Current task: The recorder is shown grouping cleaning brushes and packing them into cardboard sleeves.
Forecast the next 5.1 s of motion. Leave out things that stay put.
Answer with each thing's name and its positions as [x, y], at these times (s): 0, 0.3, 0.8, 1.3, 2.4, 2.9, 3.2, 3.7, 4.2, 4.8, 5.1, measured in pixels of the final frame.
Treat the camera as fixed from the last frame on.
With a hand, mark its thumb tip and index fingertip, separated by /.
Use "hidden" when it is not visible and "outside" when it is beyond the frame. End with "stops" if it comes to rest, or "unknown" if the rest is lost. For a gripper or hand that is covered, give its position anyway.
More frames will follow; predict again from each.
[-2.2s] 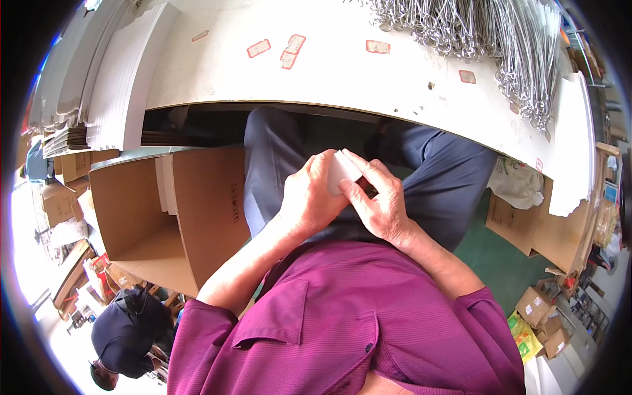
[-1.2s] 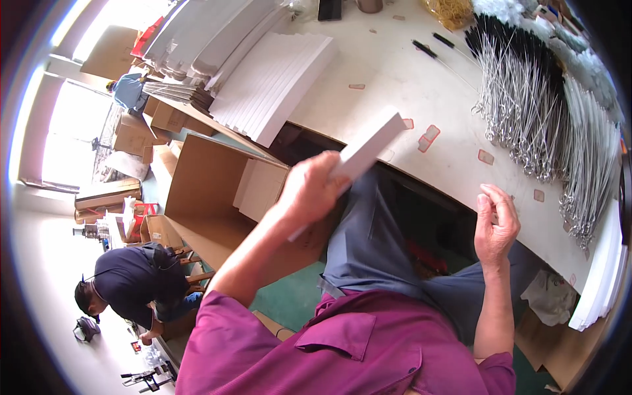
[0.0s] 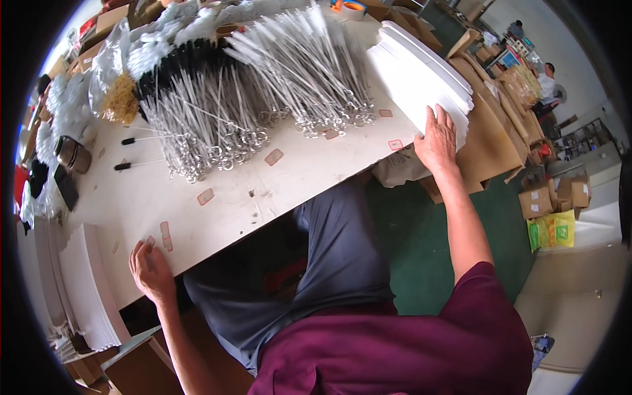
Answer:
white cardboard sleeve box: [407, 87] [407, 87] [408, 93] [314, 87] [205, 261] [198, 282] [194, 278] [195, 279] [206, 271] [210, 244] [209, 217]
left hand: [151, 251]/[147, 246] [150, 252]/[145, 246] [150, 251]/[144, 246] [162, 254]/[155, 244] [235, 255]/[219, 224] [247, 256]/[227, 228] [241, 253]/[224, 228] [241, 257]/[221, 227] [243, 260]/[223, 230] [221, 260]/[198, 226] [211, 236]/[196, 208]
right hand: [419, 134]/[429, 107] [430, 138]/[437, 115] [439, 138]/[445, 119] [383, 149]/[389, 115] [273, 228]/[265, 201] [265, 238]/[263, 219] [258, 233]/[257, 226] [260, 242]/[240, 205] [260, 242]/[238, 215] [257, 232]/[233, 203] [250, 212]/[231, 186]

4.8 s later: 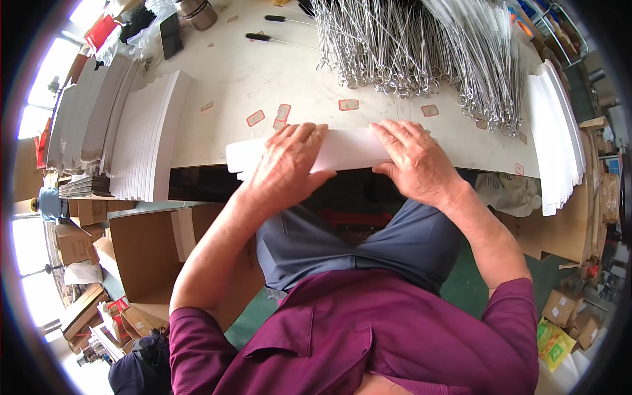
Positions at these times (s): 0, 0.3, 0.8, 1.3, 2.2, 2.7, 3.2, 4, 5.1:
white cardboard sleeve box: [331, 150] [340, 126] [344, 140] [339, 147] [340, 197] [330, 204] [321, 233] [332, 220] [340, 225]
left hand: [328, 172]/[327, 127] [328, 145]/[330, 110] [334, 158]/[325, 122] [320, 177]/[314, 131] [350, 218]/[341, 184] [345, 220]/[329, 186] [359, 219]/[345, 179] [355, 222]/[339, 197] [354, 233]/[339, 206]
right hand: [379, 166]/[376, 127] [381, 144]/[379, 111] [381, 158]/[378, 125] [366, 170]/[364, 130] [379, 188]/[368, 167] [373, 189]/[377, 172] [354, 210]/[355, 211] [351, 214]/[350, 195] [353, 201]/[359, 210]

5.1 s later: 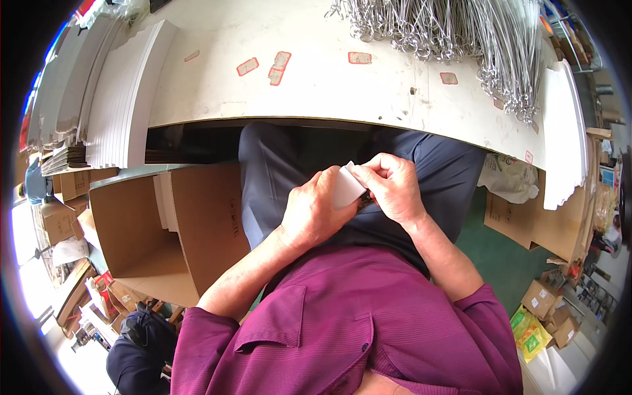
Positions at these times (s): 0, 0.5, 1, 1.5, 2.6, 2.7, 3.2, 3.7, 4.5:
white cardboard sleeve box: [339, 193] [336, 188] [333, 183] [227, 136] [214, 46] stops
set of black-bristled brushes on a ring: hidden hidden hidden hidden outside outside outside outside [308, 102]
left hand: [353, 202]/[338, 171] [351, 195]/[334, 165] [355, 194]/[337, 164] [254, 103]/[223, 91] [318, 8]/[319, 13] [326, 14]/[323, 15] [346, 18]/[343, 15] outside outside/[243, 12]
right hand: [355, 167]/[360, 177] [346, 185]/[347, 162] [349, 183]/[349, 158] [397, 105]/[400, 95] [402, 85]/[405, 81] [400, 56]/[405, 49] [363, 1]/outside outside [299, 73]/[272, 81]

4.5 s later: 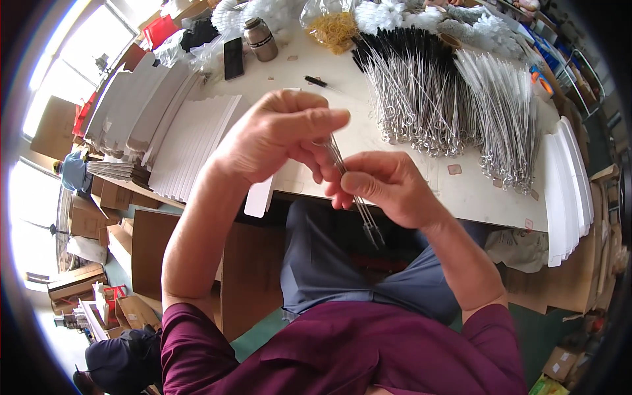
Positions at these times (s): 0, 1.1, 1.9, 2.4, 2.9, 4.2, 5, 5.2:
set of black-bristled brushes on a ring: [353, 193] [360, 191] [399, 201] [451, 225] [519, 202] [501, 127] [501, 130] [507, 128]
set of white-bristled brushes on a ring: hidden hidden hidden hidden hidden [483, 104] [479, 105] [475, 141]
left hand: [335, 110]/[322, 134] [362, 156]/[365, 159] [345, 143]/[349, 147] [411, 216]/[409, 211] [466, 222]/[458, 236] [478, 138]/[469, 150] [436, 53]/[433, 66] [439, 28]/[441, 56]
right hand: [349, 175]/[332, 176] [377, 176]/[368, 172] [404, 216]/[394, 226] [445, 229]/[443, 227] [506, 205]/[483, 201] [498, 122]/[488, 130] stops

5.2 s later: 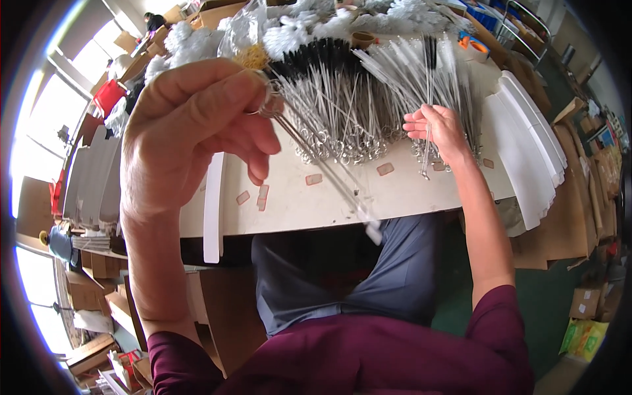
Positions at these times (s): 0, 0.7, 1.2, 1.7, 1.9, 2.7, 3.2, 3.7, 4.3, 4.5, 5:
white cardboard sleeve box: [213, 197] [213, 197] [213, 197] [213, 197] [213, 197] [213, 201] [195, 212] [207, 214] [240, 230] [259, 241] [277, 279]
set of black-bristled brushes on a ring: [430, 107] [316, 184] [327, 210] [325, 218] [325, 219] [329, 234] [316, 265] [316, 254] [328, 250] [344, 250] [325, 261]
set of white-bristled brushes on a ring: [321, 163] [318, 215] [322, 226] [321, 224] [324, 223] [329, 238] [315, 269] [320, 260] [335, 252] [350, 252] [345, 248]
left hand: [234, 78]/[258, 96] [270, 168]/[274, 173] [267, 178]/[271, 184] [267, 186]/[270, 189] [272, 206]/[274, 199] [227, 240]/[225, 236] [228, 217]/[234, 205] [248, 219]/[256, 213] [302, 252]/[314, 246] [308, 290]/[300, 265] [302, 281]/[298, 265]
right hand: [420, 102]/[412, 116] [324, 210]/[318, 227] [338, 235]/[334, 247] [339, 237]/[333, 234] [339, 235]/[333, 229] [341, 244]/[337, 249] [331, 274]/[332, 280] [332, 264]/[335, 274] [313, 269]/[314, 242] [332, 268]/[334, 247] [341, 253]/[346, 222]

